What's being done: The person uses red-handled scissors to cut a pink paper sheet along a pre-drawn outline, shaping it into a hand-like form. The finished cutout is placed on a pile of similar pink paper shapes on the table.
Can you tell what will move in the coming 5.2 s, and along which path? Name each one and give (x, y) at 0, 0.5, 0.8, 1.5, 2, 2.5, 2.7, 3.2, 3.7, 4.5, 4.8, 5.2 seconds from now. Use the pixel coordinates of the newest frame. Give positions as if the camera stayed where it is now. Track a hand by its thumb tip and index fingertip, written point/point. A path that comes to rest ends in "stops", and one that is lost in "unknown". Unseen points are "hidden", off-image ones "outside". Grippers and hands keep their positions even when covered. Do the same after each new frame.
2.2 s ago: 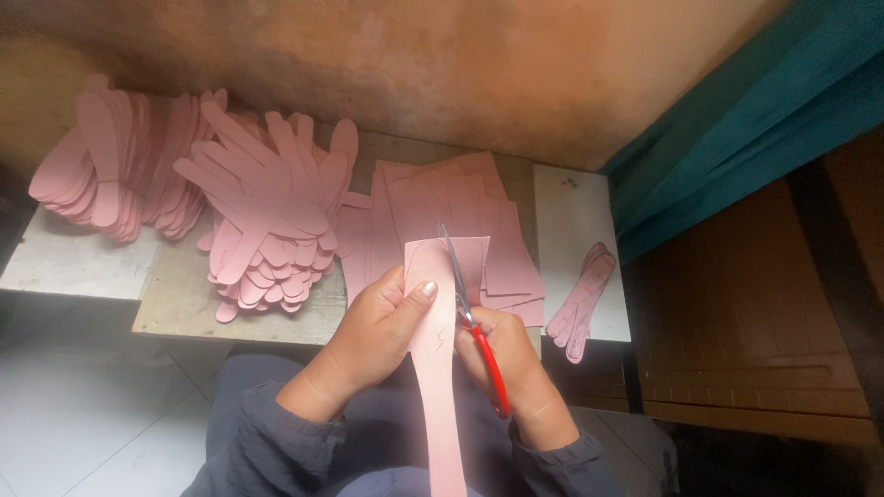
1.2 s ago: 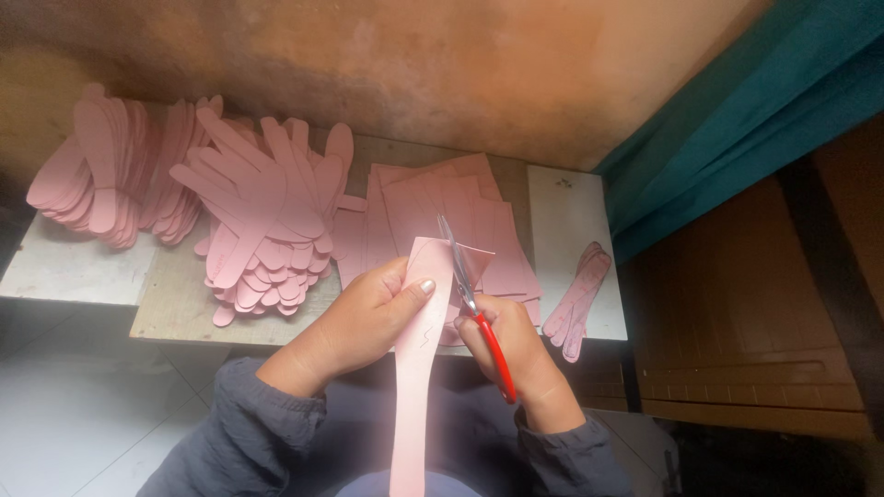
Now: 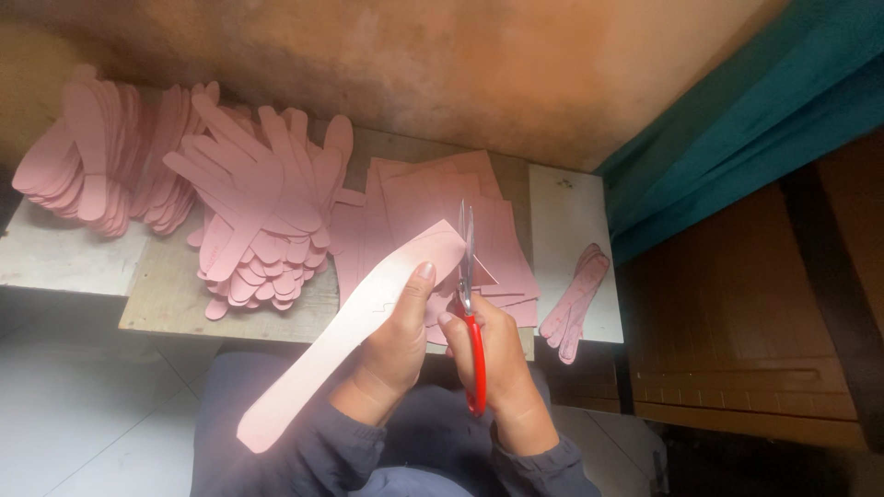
red-handled scissors: (468, 312) (469, 304) (512, 285) (473, 311) (448, 338) (453, 338) (456, 339) (471, 343) (467, 348) stops
rounded pink paper cutout: (354, 326) (344, 310) (389, 283) (317, 213) (279, 236) (282, 240) (281, 237) (300, 225) (303, 229) (310, 211) (338, 202) (352, 202)
pink paper strip with drawn outline: (481, 273) (482, 263) (496, 247) (478, 263) stops
left hand: (422, 269)/(443, 250) (418, 262)/(437, 244) (445, 281)/(450, 273) (406, 273)/(414, 272) (410, 275)/(423, 303) (414, 274)/(426, 303) (413, 273)/(430, 294) (416, 281)/(434, 291) (422, 285)/(439, 298) (422, 286)/(434, 297) (423, 293)/(434, 294) (427, 293)/(439, 293)
right hand: (446, 318)/(449, 324) (451, 312)/(451, 322) (482, 289)/(472, 291) (444, 315)/(433, 318) (416, 352)/(419, 344) (430, 336)/(426, 343) (430, 339)/(435, 351) (447, 350)/(454, 338) (446, 348)/(445, 354) (449, 355)/(458, 366) (447, 364)/(454, 372) (449, 355)/(454, 373)

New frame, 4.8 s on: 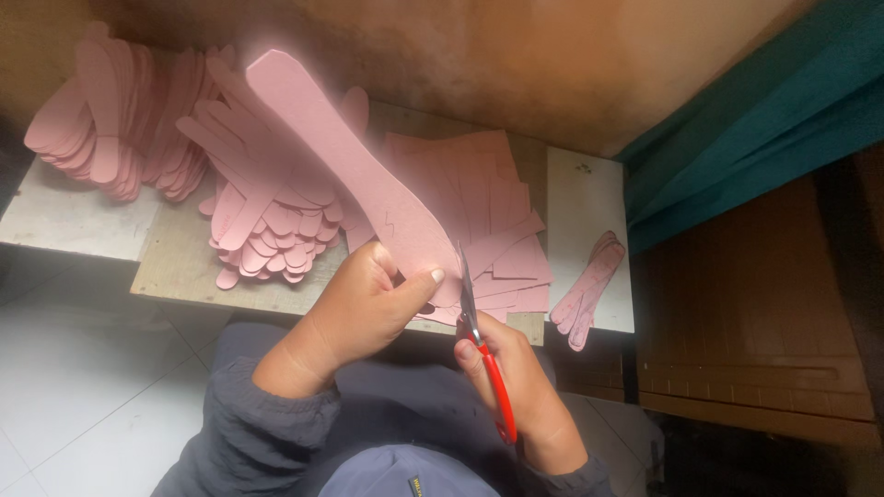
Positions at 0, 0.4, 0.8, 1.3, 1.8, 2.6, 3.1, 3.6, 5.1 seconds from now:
red-handled scissors: (478, 340) (478, 336) (473, 332) (471, 322) (466, 315) (493, 310) (506, 314) (497, 305) (472, 317)
rounded pink paper cutout: (356, 173) (373, 172) (386, 169) (405, 182) (412, 189) (278, 169) (315, 178) stops
pink paper strip with drawn outline: (495, 244) (495, 244) (495, 244) (495, 244) (495, 244) (495, 244) (497, 239) (467, 184) (409, 193)
left hand: (437, 272)/(447, 274) (441, 272)/(452, 273) (439, 270)/(452, 267) (441, 272)/(449, 276) (438, 272)/(446, 268) (306, 225)/(265, 201) (463, 282)/(449, 249) (423, 240)/(416, 217) (456, 258)/(458, 251)
right hand: (458, 344)/(463, 353) (459, 336)/(463, 354) (454, 330)/(461, 355) (455, 320)/(462, 357) (454, 312)/(459, 348) (482, 309)/(484, 341) (497, 308)/(489, 335) (481, 303)/(470, 317) (449, 321)/(448, 315)

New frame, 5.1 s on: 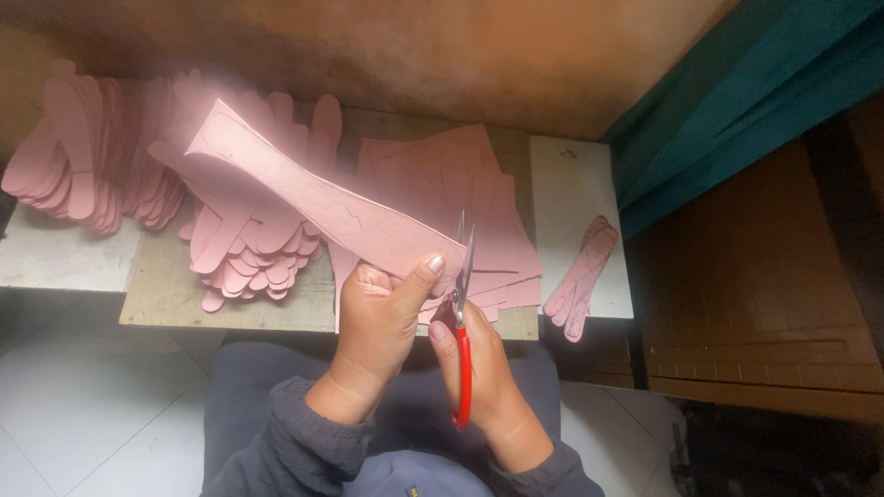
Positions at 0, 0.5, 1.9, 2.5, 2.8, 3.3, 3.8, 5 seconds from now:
red-handled scissors: (460, 318) (464, 320) (477, 337) (473, 323) (474, 320) (473, 315) (469, 321) (469, 336)
pink paper strip with drawn outline: (329, 207) (325, 217) (371, 201) (369, 176) (367, 175) (386, 183) (389, 193) (394, 214)
left hand: (435, 260)/(438, 253) (436, 263)/(444, 265) (441, 279)/(446, 267) (435, 273)/(441, 271) (433, 270)/(440, 265) (435, 277)/(443, 270) (434, 287)/(445, 279) (429, 272)/(446, 277)
right hand: (436, 324)/(437, 318) (440, 327)/(445, 325) (461, 352)/(467, 355) (458, 336)/(462, 343) (460, 333)/(466, 343) (459, 330)/(469, 340) (457, 338)/(463, 345) (455, 353)/(460, 357)

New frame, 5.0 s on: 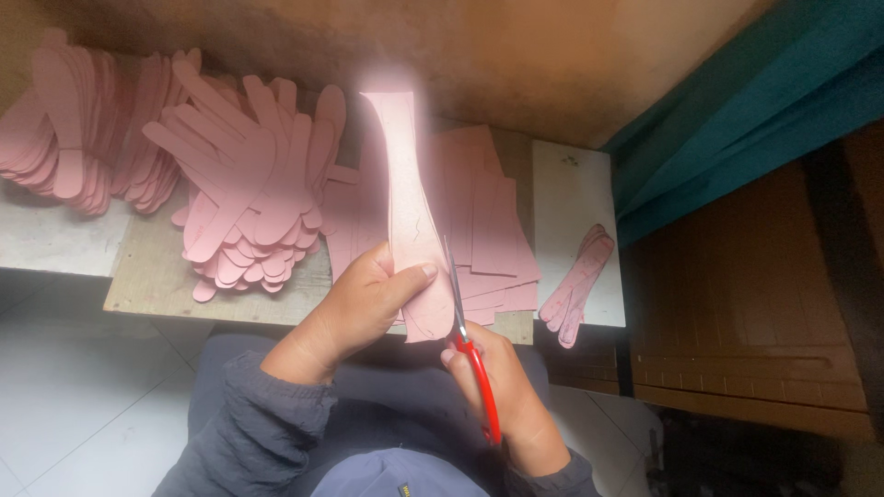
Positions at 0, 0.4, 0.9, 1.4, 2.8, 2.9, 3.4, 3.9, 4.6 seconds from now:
pink paper strip with drawn outline: (410, 215) (406, 215) (417, 232) (418, 234) (422, 239) (429, 247) (423, 248) (418, 250) (424, 273)
left hand: (429, 272)/(446, 278) (427, 272)/(443, 274) (427, 268)/(439, 255) (430, 269)/(438, 258) (435, 275)/(445, 264) (439, 279)/(449, 271) (435, 277)/(447, 268) (419, 256)/(422, 262) (422, 266)/(431, 269)
right hand: (450, 355)/(455, 358) (450, 351)/(456, 362) (445, 365)/(443, 353) (451, 358)/(447, 359) (451, 360)/(442, 353) (450, 358)/(439, 346) (458, 355)/(442, 350) (462, 360)/(460, 362) (454, 356)/(436, 343)

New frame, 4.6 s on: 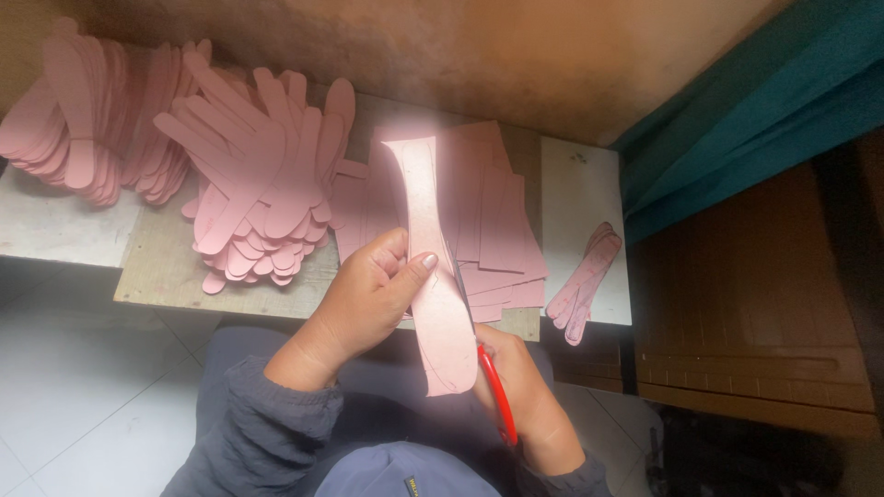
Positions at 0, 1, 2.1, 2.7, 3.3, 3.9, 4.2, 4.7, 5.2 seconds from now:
red-handled scissors: (479, 348) (480, 349) (488, 376) (485, 383) (493, 380) (496, 399) (515, 438) (514, 426) (452, 284)
pink paper strip with drawn outline: (432, 268) (435, 280) (434, 304) (430, 300) (439, 317) (437, 315) (447, 325) (444, 319) (448, 330)
left hand: (431, 261)/(440, 265) (432, 268)/(440, 274) (420, 265)/(418, 274) (417, 262)/(415, 271) (425, 280)/(432, 280) (421, 278)/(420, 282) (427, 289)/(436, 284) (427, 284)/(432, 283) (432, 291)/(438, 291)
right hand: (461, 352)/(443, 338) (447, 350)/(437, 343) (441, 363)/(437, 357) (439, 363)/(436, 361) (444, 366)/(440, 364) (445, 363)/(442, 365) (450, 368)/(448, 372) (453, 363)/(451, 367) (450, 355)/(450, 353)

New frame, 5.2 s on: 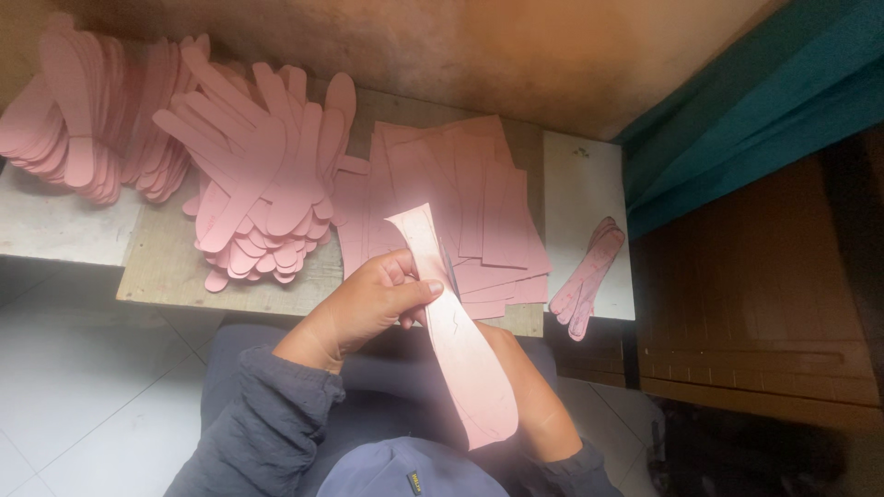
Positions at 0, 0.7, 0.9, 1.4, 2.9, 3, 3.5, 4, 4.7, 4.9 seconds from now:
red-handled scissors: (454, 280) (452, 276) (449, 280) (454, 217) (450, 168) (451, 168) (447, 170) (456, 178) (472, 263) (472, 265)
pink paper strip with drawn outline: (452, 326) (451, 321) (452, 327) (462, 287) (455, 260) (457, 261) (453, 263) (458, 282) (455, 313) (456, 318)
left hand: (435, 287)/(441, 287) (437, 284)/(440, 285) (420, 259)/(421, 260) (434, 223)/(431, 225) (429, 169)/(430, 198) (430, 171)/(429, 200) (428, 173)/(424, 202) (436, 190)/(430, 221) (444, 216)/(437, 241) (445, 221)/(440, 245)
right hand: (453, 351)/(453, 349) (452, 354)/(453, 355) (455, 354)/(454, 356) (460, 317)/(459, 324) (446, 268)/(447, 274) (446, 267)/(449, 273) (442, 260)/(446, 268) (445, 260)/(443, 260) (450, 272)/(449, 276) (444, 275)/(446, 274)

